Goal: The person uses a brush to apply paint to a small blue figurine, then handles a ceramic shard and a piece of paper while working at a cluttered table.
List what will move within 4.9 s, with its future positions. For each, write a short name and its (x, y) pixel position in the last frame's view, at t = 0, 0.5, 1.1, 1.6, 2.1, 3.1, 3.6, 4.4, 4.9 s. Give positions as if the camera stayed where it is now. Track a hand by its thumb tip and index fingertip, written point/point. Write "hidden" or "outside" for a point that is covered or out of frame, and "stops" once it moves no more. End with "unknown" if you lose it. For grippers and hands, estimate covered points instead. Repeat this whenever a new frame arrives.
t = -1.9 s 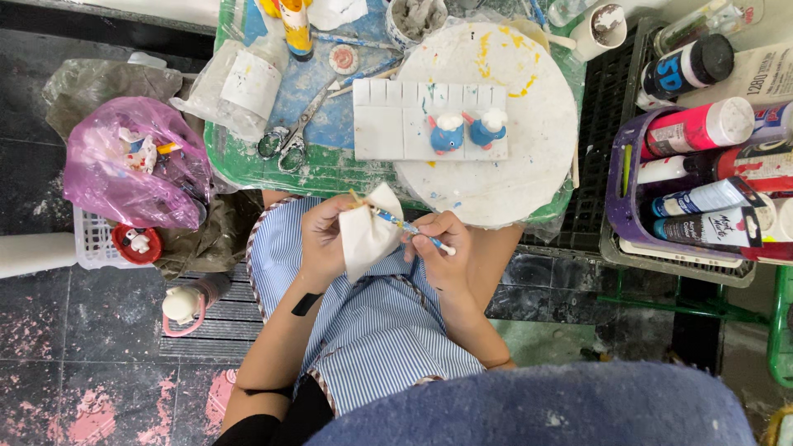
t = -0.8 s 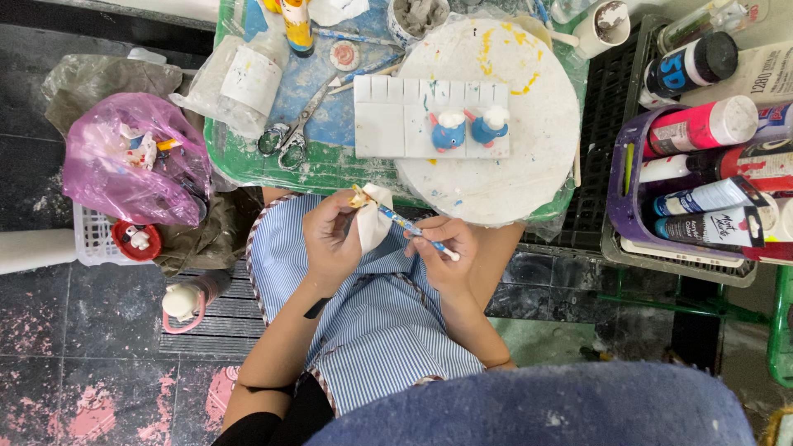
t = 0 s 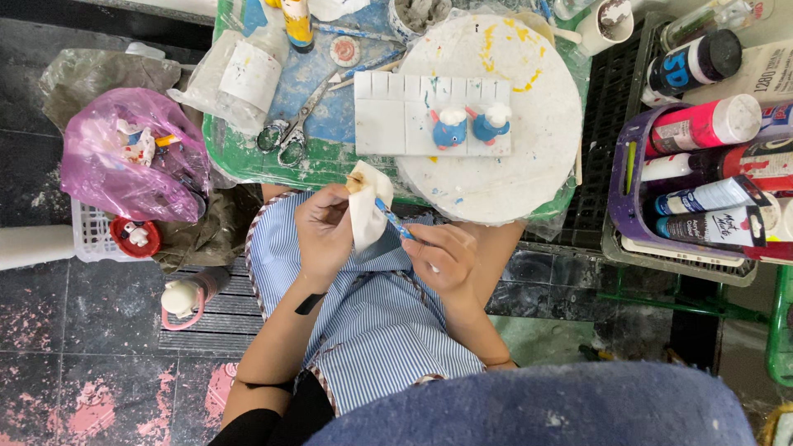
blue-handled paintbrush: (396, 224) (407, 220) (393, 224) (385, 214) (392, 219) (392, 206) (393, 215) (395, 231) (392, 221)
paint-stained white tissue: (368, 208) (366, 218) (370, 204) (353, 199) (357, 198) (381, 207) (377, 209) (372, 222) (369, 217)
left hand: (363, 201)/(362, 193) (363, 207)/(365, 190) (362, 201)/(365, 188) (349, 182)/(353, 173) (348, 197)/(353, 189) (371, 211)/(373, 191) (369, 212)/(369, 200) (363, 213)/(369, 206) (356, 206)/(357, 196)
right hand: (404, 235)/(412, 242) (422, 233)/(429, 229) (402, 234)/(410, 240) (401, 226)/(402, 233) (405, 233)/(412, 222) (410, 219)/(406, 212) (404, 225)/(405, 217) (415, 235)/(411, 242) (410, 232)/(405, 226)

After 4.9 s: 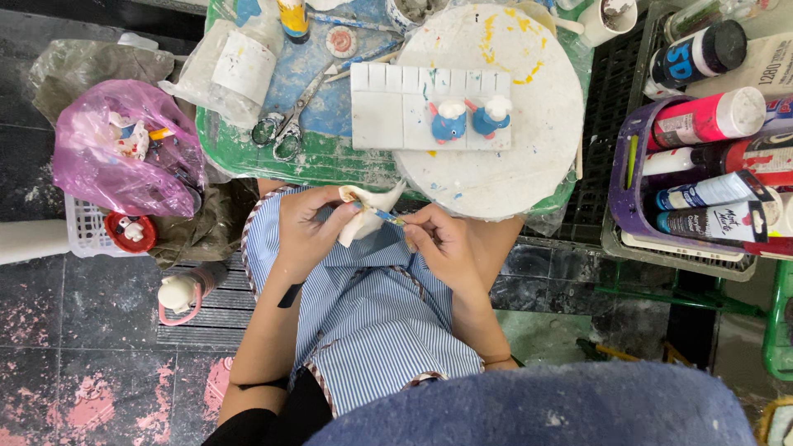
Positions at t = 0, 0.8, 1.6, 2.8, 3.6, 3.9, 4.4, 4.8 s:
blue-handled paintbrush: (390, 218) (397, 219) (399, 220) (373, 217) (381, 215) (382, 217) (384, 211) (384, 211)
left hand: (353, 203)/(354, 192) (352, 204)/(358, 199) (335, 188)/(353, 185) (369, 219)/(356, 201) (375, 216)/(344, 182) (368, 217)/(350, 192) (368, 214)/(335, 186) (374, 216)/(368, 201)
right hand: (408, 229)/(404, 223) (417, 225)/(410, 229) (418, 225)/(411, 228) (387, 229)/(396, 227) (392, 226)/(404, 226) (396, 226)/(403, 226) stops

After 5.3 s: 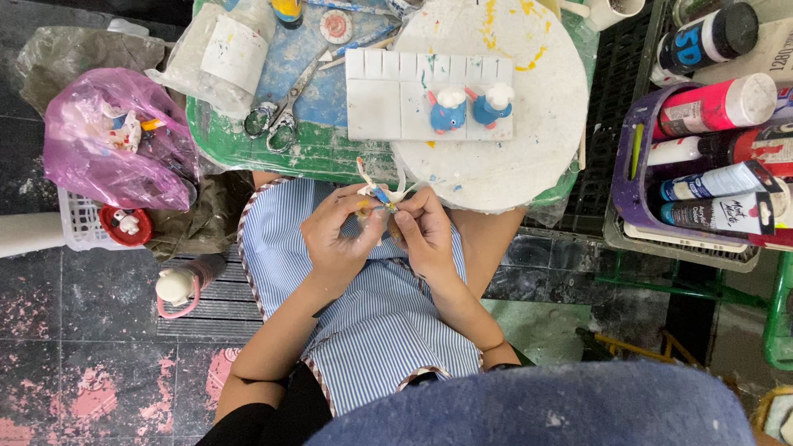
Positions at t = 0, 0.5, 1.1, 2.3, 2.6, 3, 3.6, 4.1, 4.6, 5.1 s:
left hand: (380, 210)/(372, 199) (366, 208)/(366, 198) (376, 210)/(374, 205) (367, 207)/(350, 174) (353, 199)/(369, 188) (370, 204)/(373, 191) (366, 203)/(368, 192) (366, 201)/(370, 194) (376, 205)/(374, 187) (372, 203)/(379, 189)

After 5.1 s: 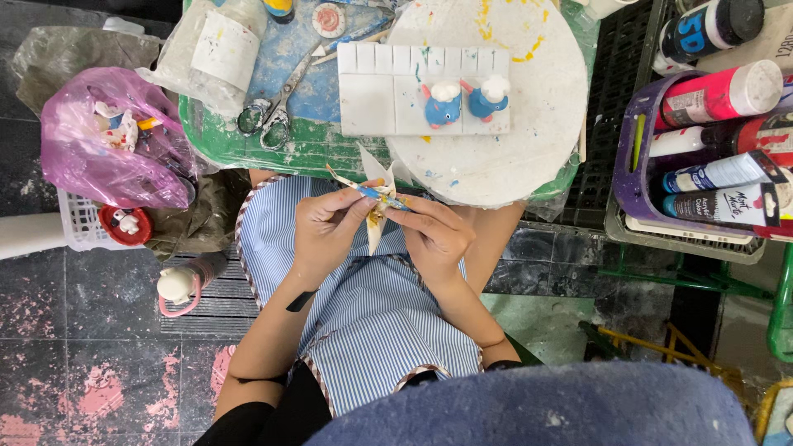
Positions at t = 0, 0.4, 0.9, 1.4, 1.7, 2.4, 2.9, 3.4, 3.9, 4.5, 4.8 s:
blue-handled paintbrush: (377, 196) (379, 192) (379, 194) (379, 194) (379, 191) (382, 193) (385, 184) (378, 188) (384, 171) (383, 174) (369, 183)
paint-stained white tissue: (377, 206) (379, 213) (381, 212) (382, 214) (379, 215) (382, 216) (358, 201) (357, 188) (365, 196) (352, 202) (363, 202)
left hand: (369, 203)/(375, 188) (366, 197)/(365, 174) (366, 200)/(364, 196) (365, 201)/(361, 196) (365, 196)/(364, 191) (366, 202)/(358, 197) (325, 181)/(331, 174) (356, 188)/(352, 176) (353, 191)/(352, 180) (341, 189)/(343, 181) (355, 187)/(353, 176)

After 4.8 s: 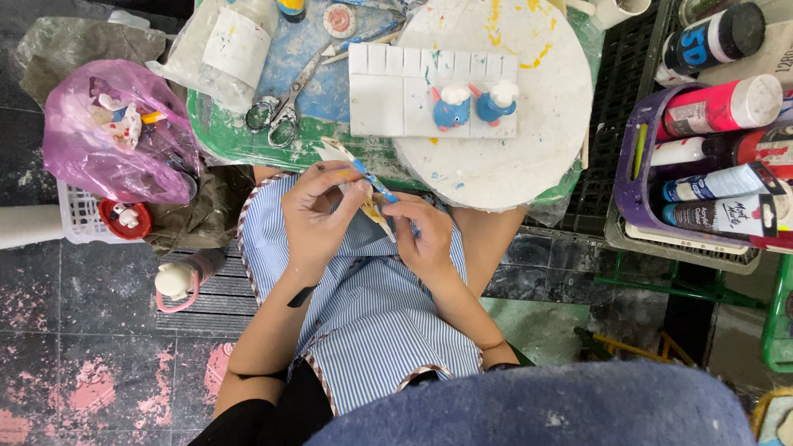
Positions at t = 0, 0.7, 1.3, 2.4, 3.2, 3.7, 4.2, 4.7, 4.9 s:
blue-handled paintbrush: (374, 183) (385, 178) (379, 187) (394, 185) (392, 186) (393, 185) (387, 192) stops
paint-stained white tissue: (368, 202) (375, 219) (375, 209) (385, 221) (373, 210) (386, 213) (379, 215) (374, 215) (384, 223)
left hand: (361, 187)/(358, 175) (368, 190)/(371, 183) (370, 190)/(365, 192) (379, 197)/(379, 186) (384, 195)/(379, 184) (382, 192)/(381, 182) (377, 198)/(372, 193) stops
right hand: (396, 207)/(392, 205) (411, 210)/(406, 204) (409, 216)/(401, 213) (430, 211)/(421, 211) stops

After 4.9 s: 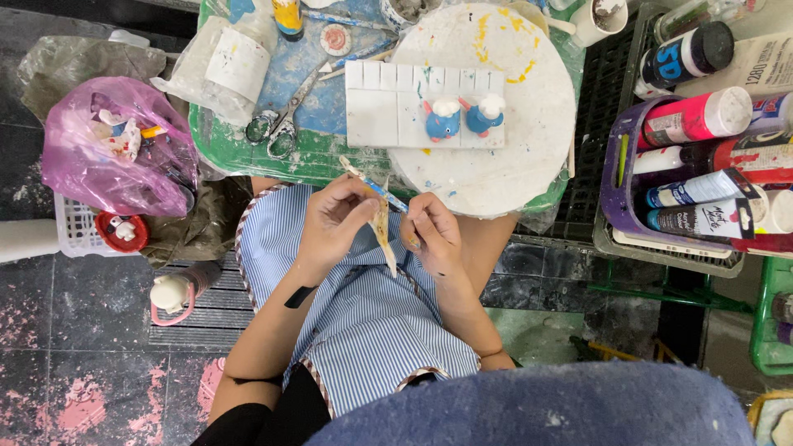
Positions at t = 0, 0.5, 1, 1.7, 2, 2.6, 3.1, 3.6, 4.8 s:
blue-handled paintbrush: (388, 197) (386, 205) (388, 199) (413, 173) (393, 167) (395, 163) (402, 206) (388, 206) outside
paint-stained white tissue: (382, 227) (389, 227) (394, 227) (361, 240) (358, 228) (369, 230) (361, 224) (373, 220) (298, 114)
left hand: (377, 205)/(375, 201) (376, 209)/(378, 202) (383, 209)/(381, 205) (343, 195)/(352, 219) (317, 184)/(337, 168) (353, 198)/(364, 185) (342, 195)/(346, 183) (357, 199)/(355, 188) (279, 86)/(282, 69)
right hand: (421, 214)/(413, 216) (417, 216)/(411, 220) (420, 215)/(414, 218) (388, 227)/(411, 207) (380, 215)/(404, 197) (379, 209)/(404, 196) (433, 226)/(430, 216) (411, 223)/(411, 217) outside

